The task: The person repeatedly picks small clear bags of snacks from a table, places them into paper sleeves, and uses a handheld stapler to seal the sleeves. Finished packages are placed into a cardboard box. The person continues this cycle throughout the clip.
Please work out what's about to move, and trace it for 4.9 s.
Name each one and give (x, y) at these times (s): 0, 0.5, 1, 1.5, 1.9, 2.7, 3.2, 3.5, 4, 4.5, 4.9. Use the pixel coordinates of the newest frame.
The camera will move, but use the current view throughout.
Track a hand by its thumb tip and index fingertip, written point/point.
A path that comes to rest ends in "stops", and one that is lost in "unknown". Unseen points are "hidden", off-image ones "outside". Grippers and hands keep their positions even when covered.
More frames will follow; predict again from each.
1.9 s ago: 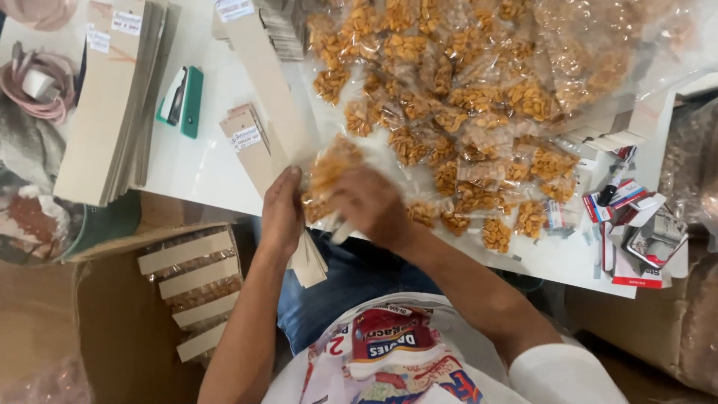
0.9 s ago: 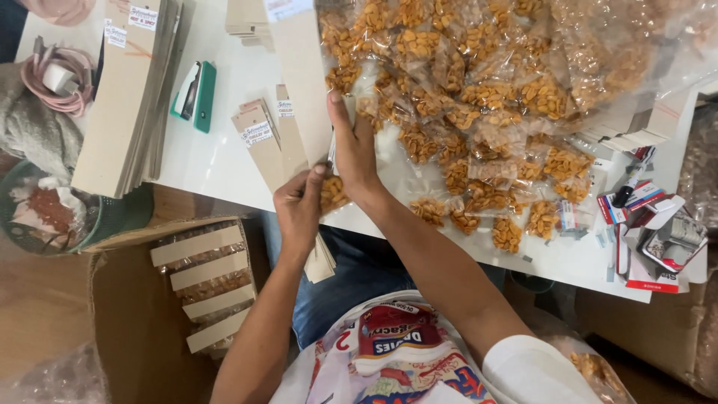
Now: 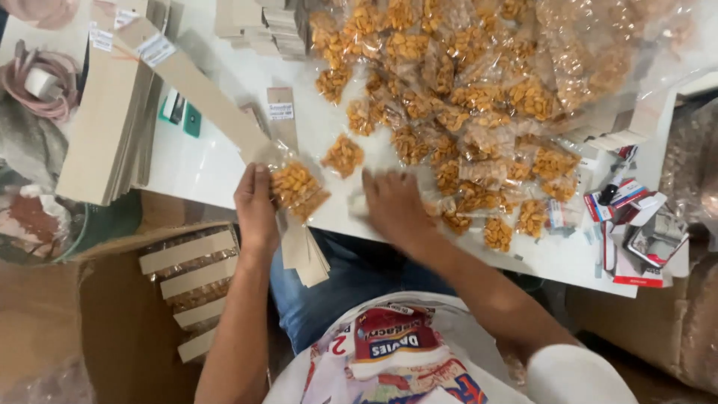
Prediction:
white handheld stapler: (360, 204) (358, 249) (334, 163) (315, 94) (314, 116) (308, 132) (301, 101) (310, 130) (353, 122) (376, 135) (396, 147)
labelled cardboard strip: (213, 103) (210, 107) (274, 92) (261, 91) (254, 96) (264, 103) (263, 106) (288, 99) (250, 104) (280, 103) (292, 113)
small clear snack bag: (294, 182) (292, 178) (310, 191) hidden hidden hidden hidden hidden hidden hidden hidden
small clear snack bag: (343, 156) (350, 199) (341, 185) (311, 175) (314, 182) hidden hidden hidden hidden hidden hidden
small clear snack bag: (362, 117) (362, 117) (362, 117) hidden hidden (307, 179) (304, 179) (318, 182) (300, 179) hidden hidden
small clear snack bag: hidden hidden hidden hidden hidden (361, 115) (361, 115) (361, 115) (347, 143) (315, 172) (337, 180)
left hand: (261, 166)/(275, 167) (261, 166)/(264, 161) (297, 167)/(299, 155) (296, 154)/(313, 167) (291, 165)/(309, 177) (296, 157)/(302, 158) (288, 162)/(298, 185) (304, 171)/(316, 164) (278, 154)/(279, 148) (297, 151)/(321, 159) (314, 166)/(327, 170)
right hand: (363, 210)/(363, 173) (355, 230)/(357, 228) (324, 185)/(322, 157) (286, 102)/(300, 105) (293, 124)/(313, 110) (291, 151)/(300, 121) (278, 89)/(283, 108) (300, 85)/(309, 120) (329, 139)/(323, 128) (274, 91)/(295, 102) (317, 83)/(303, 104)

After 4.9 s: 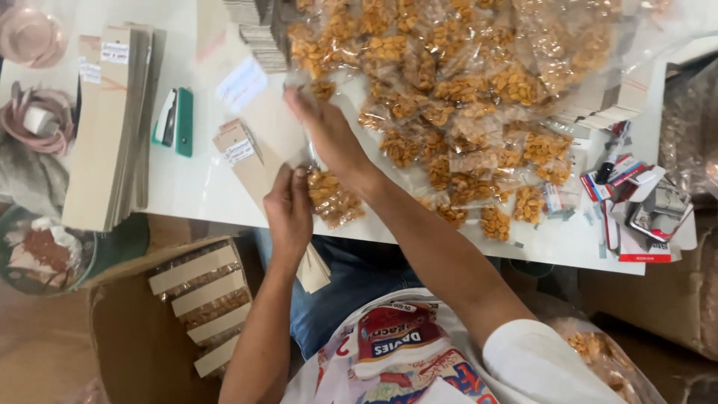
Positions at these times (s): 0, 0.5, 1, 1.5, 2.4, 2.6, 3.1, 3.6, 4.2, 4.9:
white handheld stapler: (378, 145) (405, 157) (349, 97) (345, 97) (367, 89) (335, 105) (408, 70) (411, 79) (413, 88) hidden
labelled cardboard strip: (273, 123) (338, 133) (309, 119) (305, 120) (319, 108) (289, 115) (316, 104) (333, 105) (310, 102) (343, 103)
small clear snack bag: (322, 184) (362, 215) (349, 189) (344, 188) (348, 183) (330, 174) (345, 174) (357, 183) (338, 159) hidden
small clear snack bag: hidden hidden hidden (398, 148) (398, 148) (398, 148) (398, 148) (397, 142) (397, 135) (358, 169)
left hand: (300, 172)/(313, 176) (332, 187)/(335, 202) (322, 171)/(328, 174) (324, 167)/(331, 177) (326, 163)/(337, 166) (303, 161)/(316, 164) (326, 151)/(338, 142) (343, 163)/(351, 155) (316, 141)/(320, 128) (347, 150)/(351, 138)
right hand: (287, 92)/(279, 114) (439, 156)/(418, 117) (592, 225)/(597, 217) (593, 213)/(594, 203) (391, 18)/outside (371, 83)/(382, 69) (380, 71)/(378, 65) (348, 70)/(334, 106) (388, 104)/(394, 100) (359, 51)/(332, 83)

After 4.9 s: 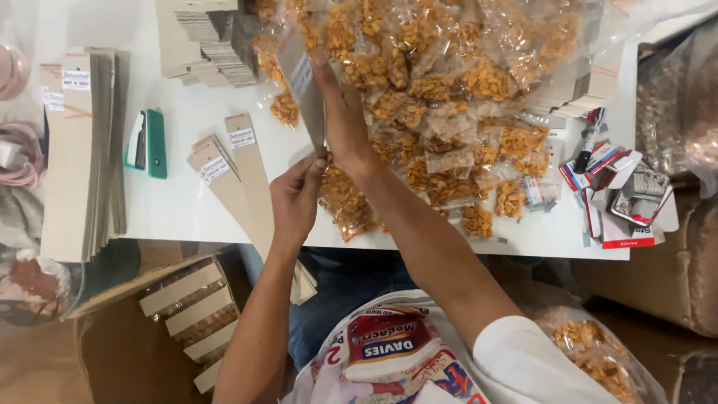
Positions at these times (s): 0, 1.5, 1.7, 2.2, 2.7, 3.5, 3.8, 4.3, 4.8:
white handheld stapler: hidden (354, 94) (364, 159) (378, 201) (354, 193) (334, 137) (325, 113) (312, 74) (336, 107)
labelled cardboard strip: (312, 116) (309, 131) (258, 131) (254, 160) (254, 154) (276, 153) (290, 142) (294, 145) (299, 150)
left hand: (319, 163)/(323, 149) (306, 160)/(321, 165) (251, 141)/(259, 147) (225, 143)/(236, 148) (238, 146)/(251, 149) (268, 152)/(272, 170) (277, 141)/(297, 142) (281, 146)/(296, 157) (287, 149)/(297, 147)
right hand: (317, 68)/(298, 98) (325, 87)/(323, 98) (334, 174)/(337, 169) (356, 229)/(350, 194) (329, 199)/(333, 197) (375, 87)/(371, 66) (309, 134)/(314, 126) (299, 54)/(286, 85) (325, 124)/(342, 99)

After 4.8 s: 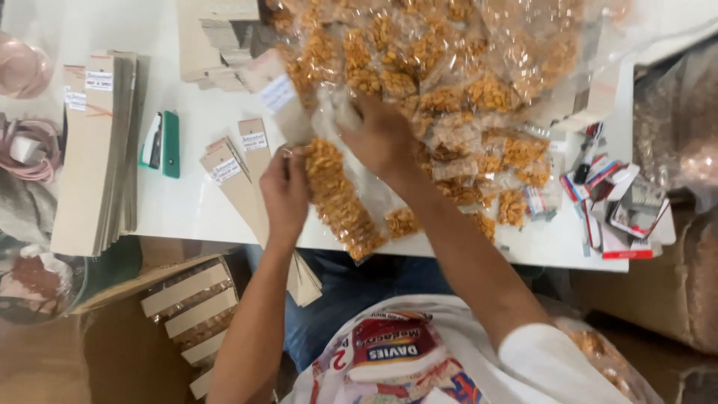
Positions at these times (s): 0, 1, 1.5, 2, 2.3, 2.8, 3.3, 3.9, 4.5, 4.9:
white handheld stapler: (346, 112) (316, 66) (323, 146) (411, 158) (456, 156) (338, 188) (414, 264) (338, 173) (340, 228) (359, 226)
labelled cardboard strip: (309, 151) (313, 163) (207, 197) (123, 301) (257, 299) hidden hidden hidden hidden hidden
labelled cardboard strip: (266, 202) (266, 202) (266, 202) (266, 202) (266, 202) (266, 202) (266, 202) (281, 201) (232, 193) (223, 155)
small clear snack bag: (401, 222) (401, 222) (401, 222) (401, 222) (401, 222) (401, 222) (401, 222) (401, 222) (351, 258) (314, 284)
left hand: (298, 151)/(307, 149) (290, 143)/(309, 155) (200, 210)/(218, 216) (123, 309)/(140, 317) (296, 310)/(306, 312) (269, 349)/(274, 341) (299, 255)/(271, 238) (281, 267)/(251, 248) (259, 261)/(253, 258) (273, 221)/(275, 214)
right hand: (334, 128)/(351, 105) (295, 61)/(296, 96) (324, 105)/(317, 116) (400, 144)/(402, 153) (447, 137)/(449, 147) (350, 175)/(335, 189) (410, 253)/(410, 244) (360, 179)/(335, 157) (348, 216)/(346, 212) (333, 258)/(334, 242)

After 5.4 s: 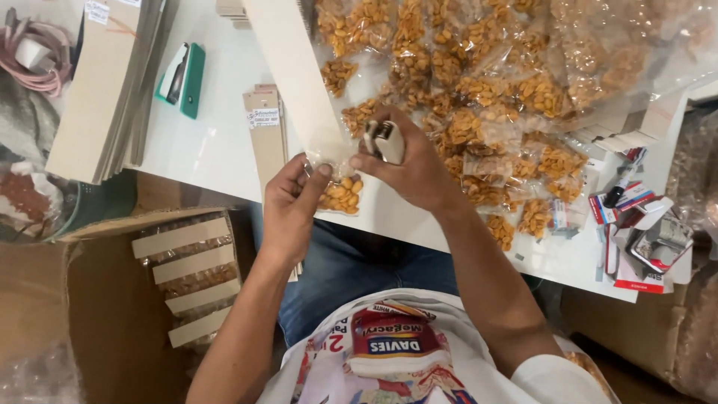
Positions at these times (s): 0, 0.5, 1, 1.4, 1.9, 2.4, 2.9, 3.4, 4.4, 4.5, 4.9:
white handheld stapler: (384, 140) (374, 135) (373, 97) (347, 117) (358, 127) (358, 83) (385, 104) (365, 118) (408, 139) (408, 142) (385, 143)
labelled cardboard strip: (297, 79) (316, 101) (301, 97) (290, 93) (277, 69) (302, 60) (260, 56) (311, 73) (306, 82) (300, 80) (326, 86)
small clear snack bag: (340, 191) (342, 188) (352, 170) (351, 181) (336, 171) hidden hidden hidden hidden hidden hidden
small clear snack bag: (360, 116) (360, 116) (360, 116) (360, 116) (347, 149) (337, 161) (328, 170) hidden hidden hidden hidden
small clear snack bag: hidden hidden hidden hidden hidden (414, 103) (375, 140) (345, 168) (359, 179) (356, 182) hidden
left hand: (331, 165)/(338, 151) (333, 168)/(343, 158) (320, 163)/(326, 151) (317, 182)/(320, 171) (307, 148)/(318, 150) (317, 145)/(328, 168) (310, 146)/(297, 138) (333, 128)/(339, 132) (339, 143)/(347, 146) (336, 145)/(343, 146) (336, 151)/(344, 148)
right hand: (352, 164)/(366, 134) (344, 155)/(356, 122) (362, 81)/(347, 101) (325, 124)/(325, 110) (347, 147)/(344, 113) (341, 70)/(335, 100) (400, 104)/(397, 90) (347, 129)/(357, 120) (413, 140)/(421, 129) (421, 142)/(424, 138) (367, 150)/(375, 148)

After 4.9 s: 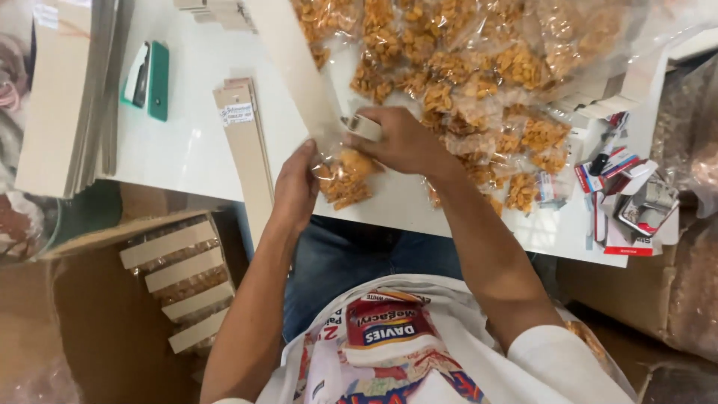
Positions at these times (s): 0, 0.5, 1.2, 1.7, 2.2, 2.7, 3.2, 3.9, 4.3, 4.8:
white handheld stapler: (362, 128) (353, 75) (429, 120) (367, 103) (394, 102) (437, 102) (483, 102) hidden hidden (418, 106)
labelled cardboard strip: (297, 73) (303, 70) (294, 73) (324, 74) (360, 74) (387, 73) (366, 69) (386, 81) (347, 72) (363, 73)
small clear snack bag: hidden hidden (372, 124) (354, 165) (377, 166) (392, 174) hidden hidden hidden hidden
small clear snack bag: hidden hidden hidden hidden hidden hidden (401, 135) (394, 161) (376, 137) hidden
left hand: (314, 141)/(322, 137) (323, 146)/(328, 170) (316, 135)/(314, 129) (342, 137)/(353, 149) (360, 140)/(346, 168) (385, 149)/(387, 160) (366, 123)/(371, 115) (384, 137)/(372, 161) (359, 121)/(369, 111) (356, 114)/(370, 134)
right hand: (345, 137)/(353, 134) (342, 61)/(331, 58) (392, 123)/(398, 130) (341, 118)/(362, 107) (419, 58)/(377, 77) (421, 62)/(384, 72) (436, 107)/(442, 102) (425, 36)/(389, 64) (429, 59)/(440, 48) (408, 87)/(401, 99)

